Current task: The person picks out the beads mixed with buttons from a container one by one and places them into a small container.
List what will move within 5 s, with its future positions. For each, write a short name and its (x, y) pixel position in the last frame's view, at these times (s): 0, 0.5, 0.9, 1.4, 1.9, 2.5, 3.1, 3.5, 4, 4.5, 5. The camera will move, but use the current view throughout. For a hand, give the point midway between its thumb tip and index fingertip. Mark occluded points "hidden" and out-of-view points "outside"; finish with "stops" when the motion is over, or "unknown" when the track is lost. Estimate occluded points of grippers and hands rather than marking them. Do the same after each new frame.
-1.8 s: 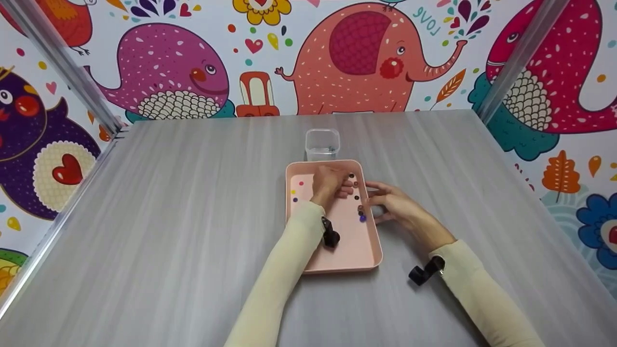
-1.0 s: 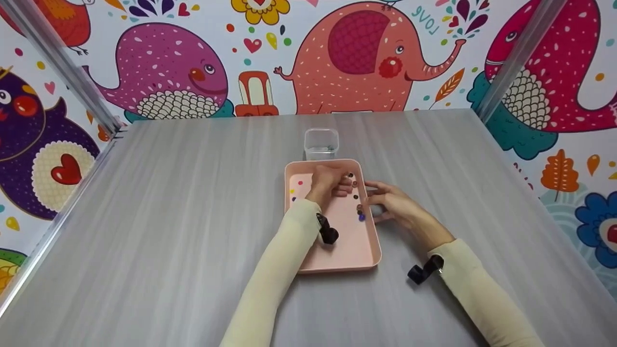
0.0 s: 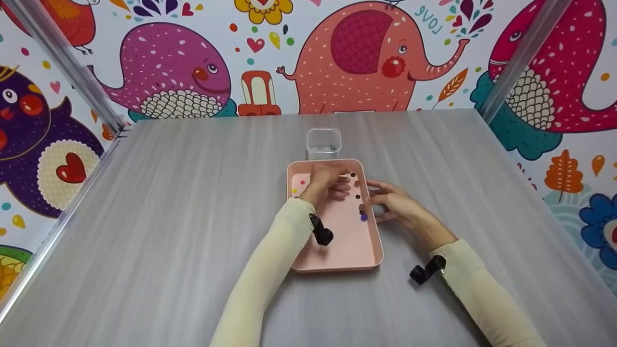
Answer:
small pale bead: (349, 172) (344, 171) (342, 172) (340, 170) (338, 167) (331, 161) (324, 153) (317, 150) (315, 148) (318, 146) hidden
left hand: (347, 176) (343, 180) (338, 179) (337, 176) (334, 174) (329, 167) (323, 160) (317, 154) stops

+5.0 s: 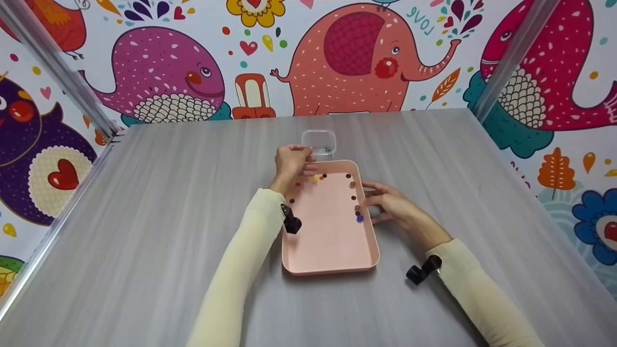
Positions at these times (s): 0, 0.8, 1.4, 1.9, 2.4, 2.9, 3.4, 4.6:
left hand: (310, 154) (312, 155) (314, 154) (323, 161) (332, 169) (343, 181) (346, 192) (355, 220)

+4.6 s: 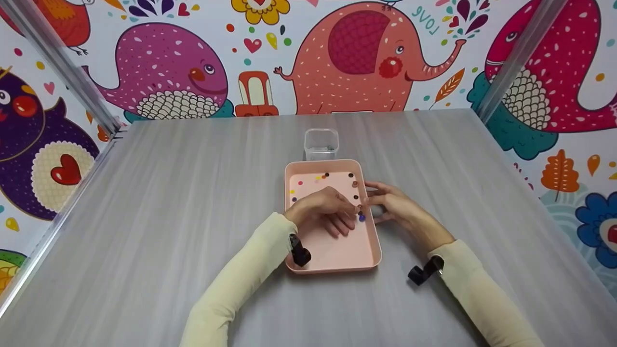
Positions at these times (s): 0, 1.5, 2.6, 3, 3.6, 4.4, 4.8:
blue bead: (362, 218) (362, 219) (354, 205) (348, 192) (338, 178) (326, 164) (320, 156)
left hand: (357, 220) (362, 227) (352, 212) (347, 198) (337, 183) (325, 170) (318, 163)

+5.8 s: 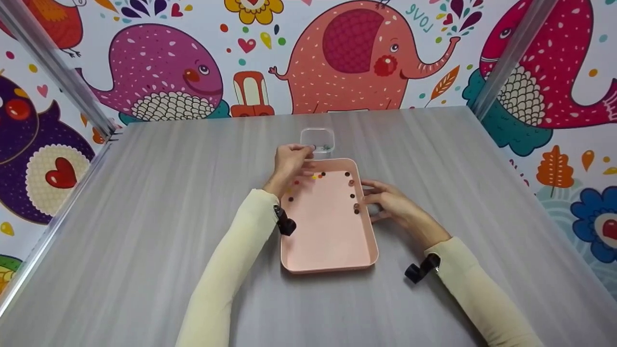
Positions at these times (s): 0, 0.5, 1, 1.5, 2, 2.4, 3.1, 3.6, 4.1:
left hand: (311, 153) (312, 151) (308, 150) (309, 152) (310, 152) (316, 158) (328, 170) (338, 182) (347, 196)

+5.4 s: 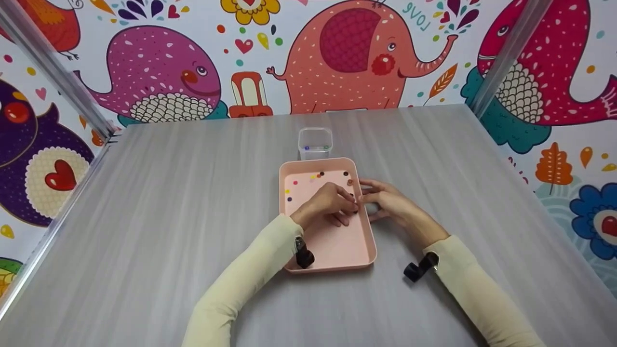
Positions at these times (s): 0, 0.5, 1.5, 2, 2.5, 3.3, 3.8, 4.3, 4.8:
amber bead: (355, 206) (355, 206) (350, 199) (343, 191) (336, 180) (323, 161) (316, 154) (314, 148) (312, 146)
left hand: (356, 212) (355, 213) (349, 206) (342, 197) (336, 186) (324, 168) (317, 159) (312, 153) (311, 150)

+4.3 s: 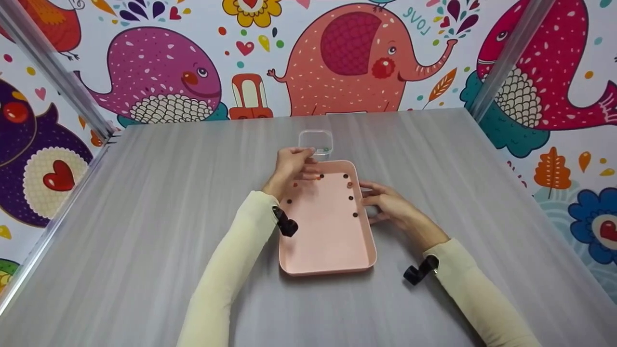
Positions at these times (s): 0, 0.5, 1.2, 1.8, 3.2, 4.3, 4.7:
left hand: (312, 155) (311, 153) (306, 153) (312, 156) (333, 171) (345, 185) (346, 188)

